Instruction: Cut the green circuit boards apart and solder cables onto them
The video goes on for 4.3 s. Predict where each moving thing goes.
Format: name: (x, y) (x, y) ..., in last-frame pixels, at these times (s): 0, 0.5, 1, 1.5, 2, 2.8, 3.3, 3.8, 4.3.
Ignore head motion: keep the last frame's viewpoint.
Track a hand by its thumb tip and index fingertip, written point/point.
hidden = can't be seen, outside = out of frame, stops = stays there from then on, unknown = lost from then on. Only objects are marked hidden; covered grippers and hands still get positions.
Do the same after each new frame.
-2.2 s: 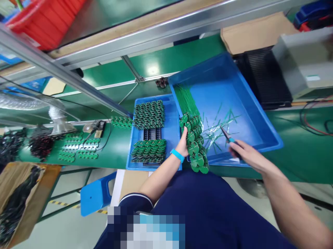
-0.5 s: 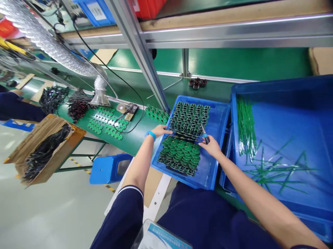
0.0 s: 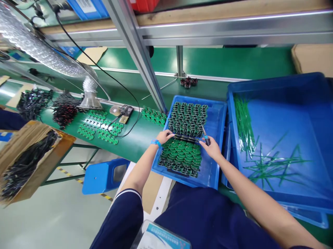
blue-handled pliers: (206, 138) (209, 136) (213, 133) (216, 133) (229, 141) (283, 166) (323, 191) (327, 198) (320, 183)
bunch of green circuit board panels: (185, 129) (185, 129) (185, 129) (185, 129) (190, 117) (258, 171) (278, 172) (282, 168) (279, 163)
left hand: (173, 135)/(171, 134) (175, 128)/(174, 126) (178, 130)/(177, 129) (183, 130)/(186, 122) (183, 126)/(188, 123) (251, 139)/(247, 132) (277, 150)/(278, 155) (281, 148)/(284, 155) (272, 140)/(282, 153)
right hand: (200, 142)/(204, 138) (203, 138)/(206, 136) (208, 136)/(210, 132) (212, 136)/(213, 133) (225, 144)/(226, 139) (272, 169)/(261, 157) (323, 196)/(310, 185) (327, 205)/(311, 195) (327, 187)/(317, 178)

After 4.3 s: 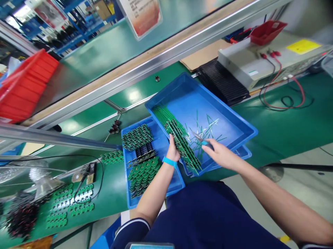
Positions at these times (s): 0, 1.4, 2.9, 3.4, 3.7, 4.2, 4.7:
blue-handled pliers: (204, 143) (195, 151) (218, 143) (214, 140) (209, 139) (162, 143) (164, 150)
bunch of green circuit board panels: (184, 145) (180, 149) hidden hidden hidden (142, 154) (142, 154)
right hand: (204, 145)/(204, 140) (196, 149)/(197, 155) (214, 144)/(217, 147) (211, 143)/(215, 146) (207, 142)/(210, 145) (159, 147)/(162, 146) (160, 153)/(165, 154)

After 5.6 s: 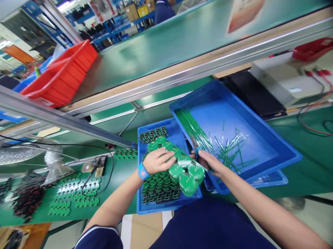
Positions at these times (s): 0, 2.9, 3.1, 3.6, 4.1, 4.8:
blue-handled pliers: (198, 154) (239, 161) (235, 163) (241, 157) (233, 160) (221, 159)
bunch of green circuit board panels: (176, 163) (214, 155) (216, 155) (213, 155) (212, 153) (202, 154)
left hand: (169, 163)/(173, 158) (204, 141)/(206, 140) (205, 141)/(207, 139) (205, 141)/(207, 142) (207, 142)/(203, 141) (199, 143)/(195, 145)
right hand: (198, 153)/(193, 156) (240, 164)/(239, 167) (234, 165)/(235, 169) (240, 158)/(242, 162) (232, 164)/(232, 166) (220, 162)/(219, 163)

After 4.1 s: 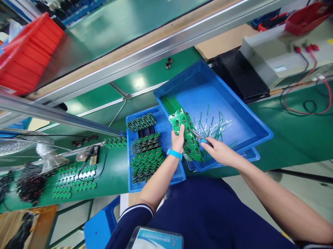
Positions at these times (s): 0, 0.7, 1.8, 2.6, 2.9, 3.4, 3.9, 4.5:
blue-handled pliers: (204, 141) (195, 141) (193, 153) (148, 124) (148, 126) (153, 125) (154, 126) (177, 131)
bunch of green circuit board panels: (186, 136) (179, 137) (183, 146) (141, 135) (141, 136) (141, 135) (144, 135) (144, 135)
left hand: (182, 126)/(182, 126) (176, 127)/(175, 130) (172, 132)/(183, 139) (136, 132)/(139, 135) unknown
right hand: (201, 144)/(204, 147) (192, 144)/(194, 145) (192, 154)/(193, 158) (148, 130)/(150, 125) (147, 129)/(150, 127) (152, 129)/(154, 126) (152, 129)/(154, 126) (172, 134)/(175, 132)

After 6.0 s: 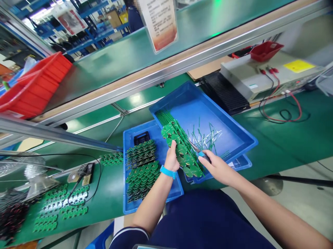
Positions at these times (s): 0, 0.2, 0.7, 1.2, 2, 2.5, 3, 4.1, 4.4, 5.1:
blue-handled pliers: (201, 154) (201, 154) (206, 147) (210, 145) (201, 152) (198, 152) (188, 153) (200, 160) (206, 152) (196, 142)
left hand: (174, 140)/(181, 139) (174, 140)/(181, 139) (177, 138)/(182, 138) (178, 138)/(186, 140) (177, 140)/(178, 139) (171, 141)/(178, 141) (167, 142)/(178, 145) (173, 136)/(183, 140) (168, 137)/(176, 137) (169, 137)/(176, 138)
right hand: (200, 157)/(198, 154) (199, 157)/(199, 155) (206, 150)/(207, 150) (206, 147)/(206, 152) (197, 156)/(199, 158) (192, 156)/(196, 162) (179, 157)/(180, 163) (198, 162)/(198, 168) (201, 156)/(204, 159) (194, 146)/(196, 150)

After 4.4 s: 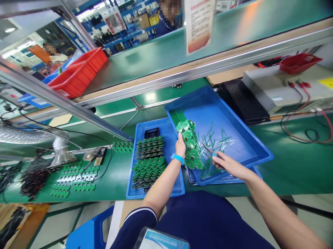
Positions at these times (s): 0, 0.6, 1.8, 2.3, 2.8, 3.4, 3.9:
blue-handled pliers: (214, 155) (205, 144) hidden (63, 120) (59, 100) (54, 74) (54, 74)
bunch of green circuit board panels: (189, 144) (190, 145) (153, 176) (85, 224) (79, 218) (141, 136) (143, 138)
left hand: (180, 133)/(187, 135) (181, 133)/(187, 136) (141, 171)/(151, 166) (79, 222)/(85, 214) (89, 206)/(94, 200) (140, 133)/(144, 133) (135, 139)/(134, 137)
right hand: (211, 156)/(212, 160) (205, 145)/(206, 150) unknown

